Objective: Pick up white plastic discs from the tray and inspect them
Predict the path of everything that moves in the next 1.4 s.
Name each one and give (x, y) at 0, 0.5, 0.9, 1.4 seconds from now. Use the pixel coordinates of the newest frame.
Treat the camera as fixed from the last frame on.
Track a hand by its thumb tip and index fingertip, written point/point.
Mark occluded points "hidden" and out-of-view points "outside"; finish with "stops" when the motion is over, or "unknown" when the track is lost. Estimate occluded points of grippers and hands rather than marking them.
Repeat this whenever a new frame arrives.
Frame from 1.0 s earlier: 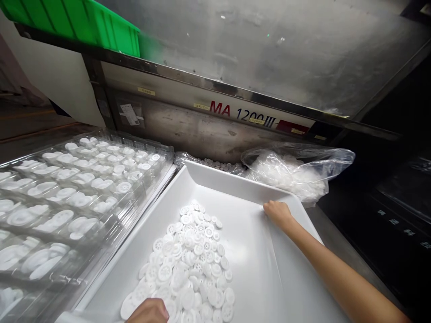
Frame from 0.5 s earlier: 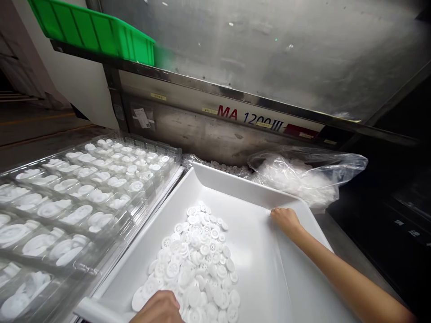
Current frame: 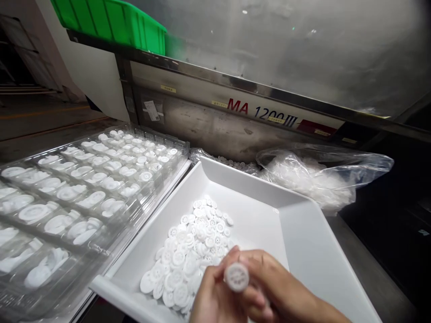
white spoked plastic disc: (236, 276) (233, 283) (235, 286) (235, 282)
white spoked plastic disc: hidden (258, 256) (265, 262) (248, 262)
right hand: (238, 248)/(239, 280) (236, 247)/(242, 259) (244, 257)/(249, 266) (244, 255)/(241, 272)

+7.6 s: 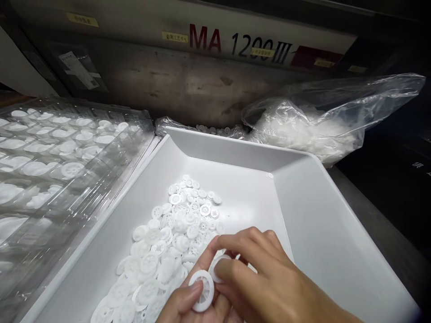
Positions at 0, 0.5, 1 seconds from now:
right hand: (226, 294)/(222, 292) (252, 218)/(240, 216) (265, 186)/(267, 181)

